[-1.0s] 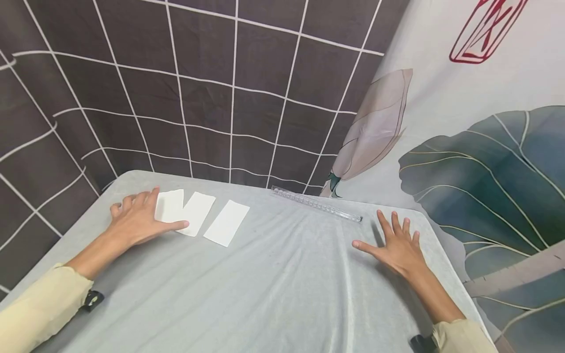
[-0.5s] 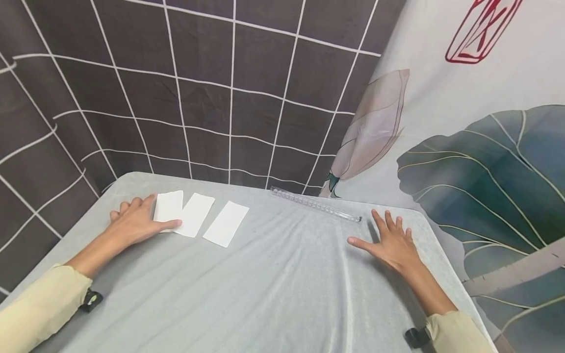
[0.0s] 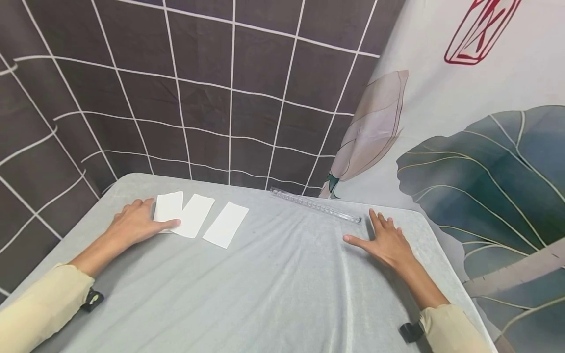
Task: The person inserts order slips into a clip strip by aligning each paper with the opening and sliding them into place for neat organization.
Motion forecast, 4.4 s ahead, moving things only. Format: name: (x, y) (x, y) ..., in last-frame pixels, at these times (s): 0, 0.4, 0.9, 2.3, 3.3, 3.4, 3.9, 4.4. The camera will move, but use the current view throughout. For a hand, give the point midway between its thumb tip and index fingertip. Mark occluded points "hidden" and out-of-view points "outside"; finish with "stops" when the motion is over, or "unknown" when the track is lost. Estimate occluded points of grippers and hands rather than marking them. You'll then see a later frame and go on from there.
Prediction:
white paper slip: (169, 211) (169, 211) (169, 211) (167, 214) (168, 208) (170, 207) (174, 202) (177, 202)

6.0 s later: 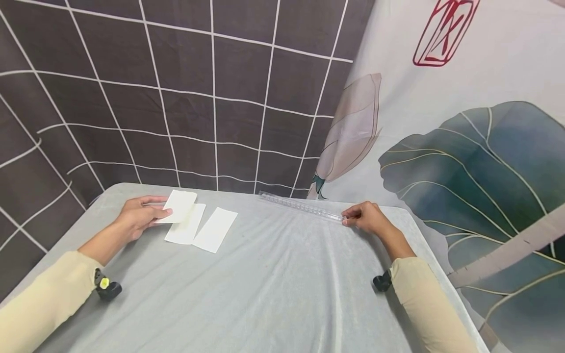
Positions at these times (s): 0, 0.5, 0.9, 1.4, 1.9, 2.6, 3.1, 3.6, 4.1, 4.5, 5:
white paper slip: (177, 208) (180, 207) (184, 206) (188, 208) (193, 209) (203, 207) (207, 207) (211, 208) (226, 208) (234, 208) (244, 210)
left hand: (169, 205) (172, 205) (176, 204) (180, 206) (187, 207) (196, 207) (202, 207) (205, 206) (220, 206) (229, 207) (239, 209)

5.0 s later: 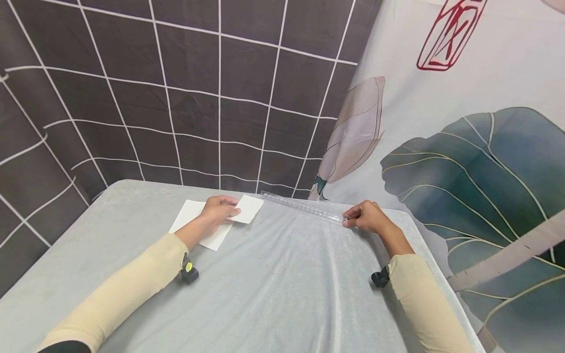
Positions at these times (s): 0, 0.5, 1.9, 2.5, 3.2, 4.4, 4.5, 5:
white paper slip: (246, 209) (253, 209) (263, 212) (267, 212) (268, 213) (279, 215) (279, 215) (284, 217)
left hand: (241, 208) (249, 208) (261, 207) (266, 205) (268, 204) (279, 209) (279, 209) (284, 211)

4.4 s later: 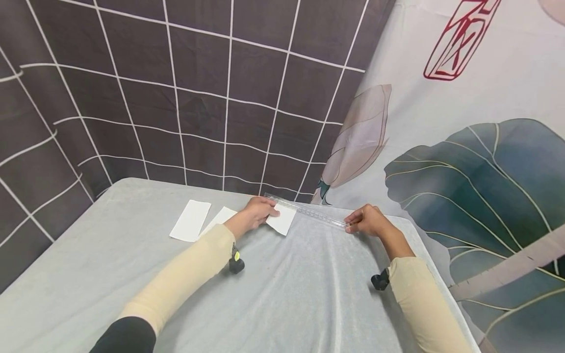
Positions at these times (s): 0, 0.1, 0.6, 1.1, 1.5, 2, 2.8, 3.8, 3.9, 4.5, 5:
white paper slip: (282, 218) (282, 218) (287, 219) (291, 220) (292, 221) (298, 224) (305, 226) (318, 231) (318, 231) (324, 234) (327, 235)
left hand: (282, 212) (283, 212) (287, 214) (290, 215) (292, 216) (298, 218) (304, 219) (317, 224) (318, 225) (323, 226) (325, 228)

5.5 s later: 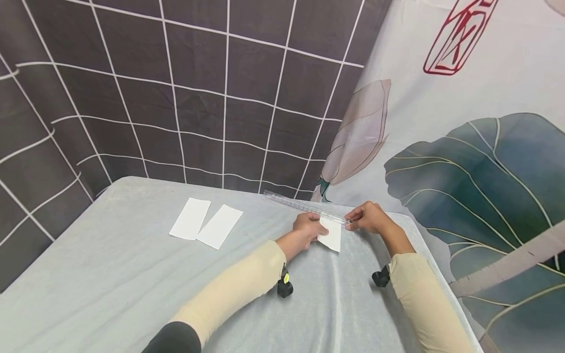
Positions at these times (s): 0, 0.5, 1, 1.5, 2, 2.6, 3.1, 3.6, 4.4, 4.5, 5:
left hand: (328, 227) (331, 227) (329, 225) (317, 227) (311, 225) (297, 225) (287, 221) (281, 221) (270, 220) (268, 220) (261, 217)

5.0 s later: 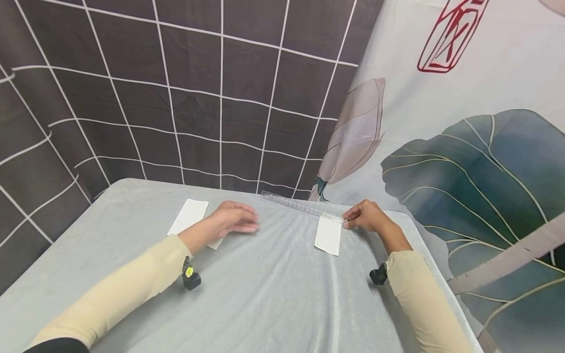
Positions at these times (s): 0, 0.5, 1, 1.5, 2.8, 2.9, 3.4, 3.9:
left hand: (258, 217) (249, 214) (242, 211) (229, 210) (202, 211) (200, 211) (188, 212) (178, 212)

